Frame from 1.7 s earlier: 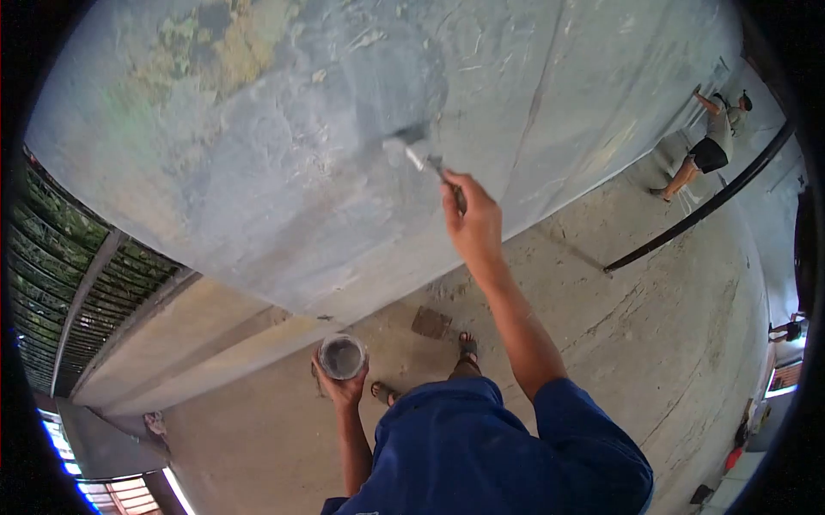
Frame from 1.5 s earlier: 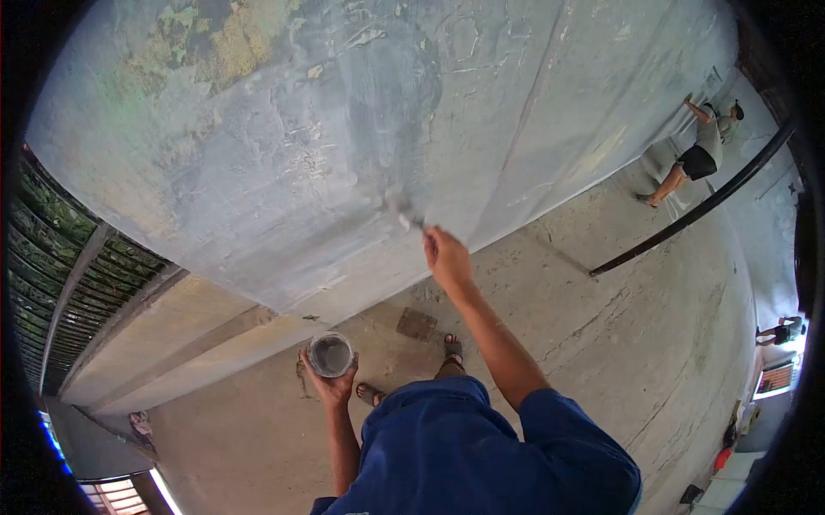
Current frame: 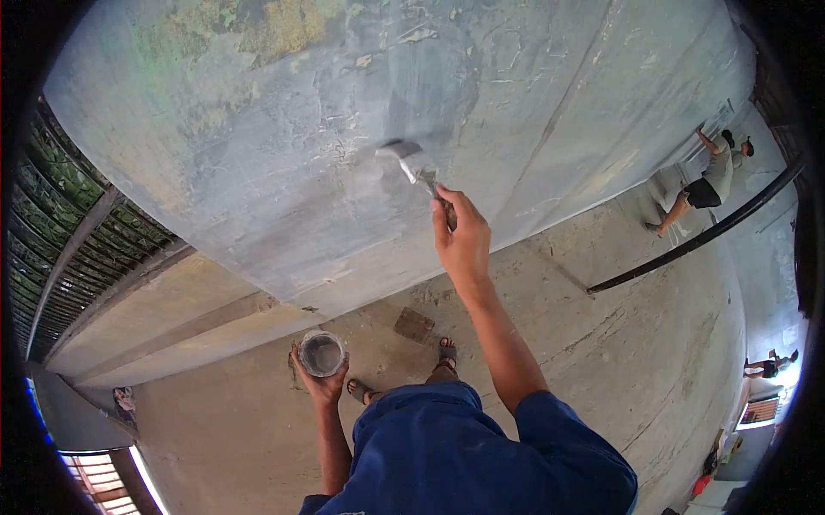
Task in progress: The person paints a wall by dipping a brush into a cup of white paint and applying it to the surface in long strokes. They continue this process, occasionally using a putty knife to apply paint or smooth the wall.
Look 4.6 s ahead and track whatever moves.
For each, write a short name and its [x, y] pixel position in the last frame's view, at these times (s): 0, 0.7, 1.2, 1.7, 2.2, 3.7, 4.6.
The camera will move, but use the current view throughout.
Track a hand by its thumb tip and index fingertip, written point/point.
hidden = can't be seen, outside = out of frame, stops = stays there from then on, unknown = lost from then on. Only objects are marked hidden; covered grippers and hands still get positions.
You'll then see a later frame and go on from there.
paintbrush with dark handle: [420, 174] [420, 170] [429, 188] [415, 185] [417, 184] [420, 248] [411, 219]
right hand: [435, 208]/[440, 195] [431, 214]/[437, 200] [440, 227]/[444, 218] [430, 226]/[435, 214] [429, 227]/[431, 215] [431, 272]/[435, 262] [427, 240]/[421, 244]

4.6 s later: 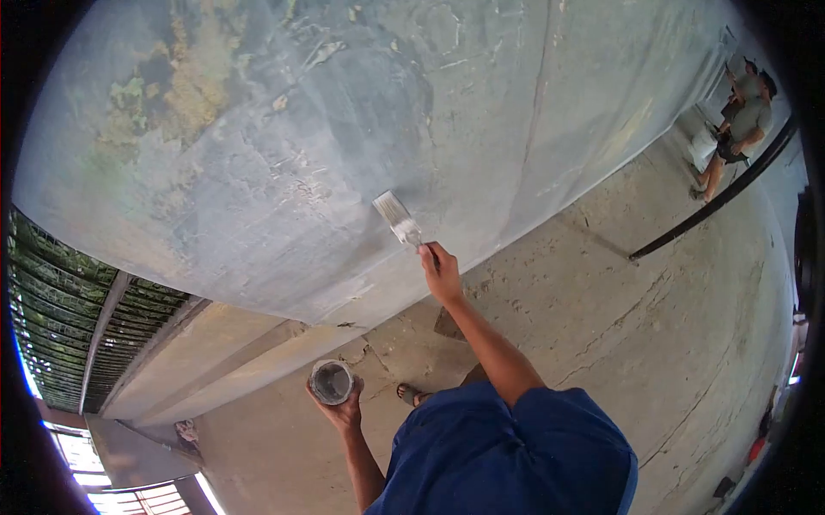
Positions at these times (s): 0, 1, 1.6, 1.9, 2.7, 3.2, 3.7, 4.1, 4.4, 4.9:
paintbrush with dark handle: [406, 232] [416, 232] [432, 233] [429, 252] [439, 296] [399, 361] [386, 384] [390, 382] [413, 371] [486, 250]
small plastic paint cup: [331, 382] [333, 384] [342, 386] [339, 386] [347, 384] [364, 365] [394, 379] [392, 381] [403, 373] [417, 335]
left hand: [357, 380]/[319, 372] [361, 385]/[316, 371] [371, 386]/[328, 374] [368, 384]/[322, 372] [374, 386]/[335, 372] [384, 371]/[345, 351] [413, 388]/[379, 361] [411, 394]/[374, 367] [423, 386]/[388, 359] [443, 338]/[402, 324]
right hand: [426, 251]/[424, 255] [436, 253]/[438, 261] [451, 264]/[454, 240] [444, 273]/[443, 255] [453, 314]/[456, 301] [430, 357]/[437, 343] [401, 381]/[409, 377] [408, 378]/[416, 367] [436, 368]/[439, 357] [527, 258]/[522, 247]

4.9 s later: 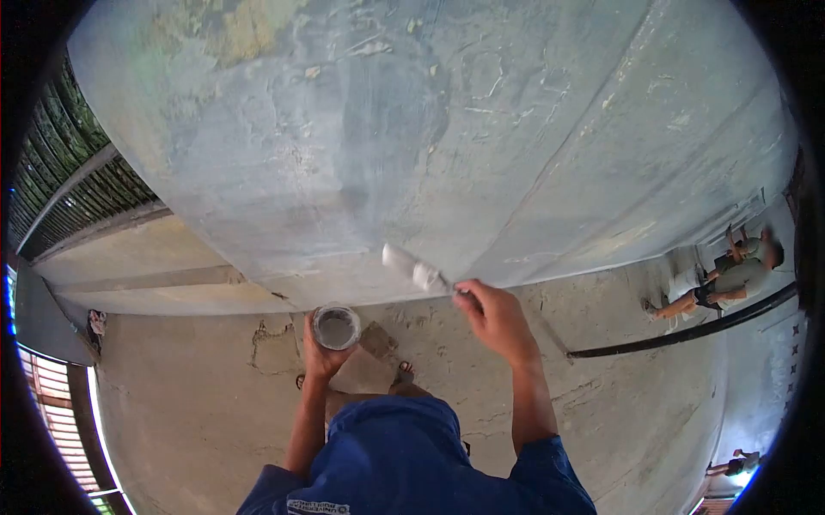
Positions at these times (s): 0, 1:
paintbrush with dark handle: [427, 277] [437, 180]
small plastic paint cup: [336, 327] [315, 341]
left hand: [358, 341]/[328, 311] [335, 357]/[306, 324]
right hand: [460, 299]/[460, 288] [425, 219]/[438, 206]

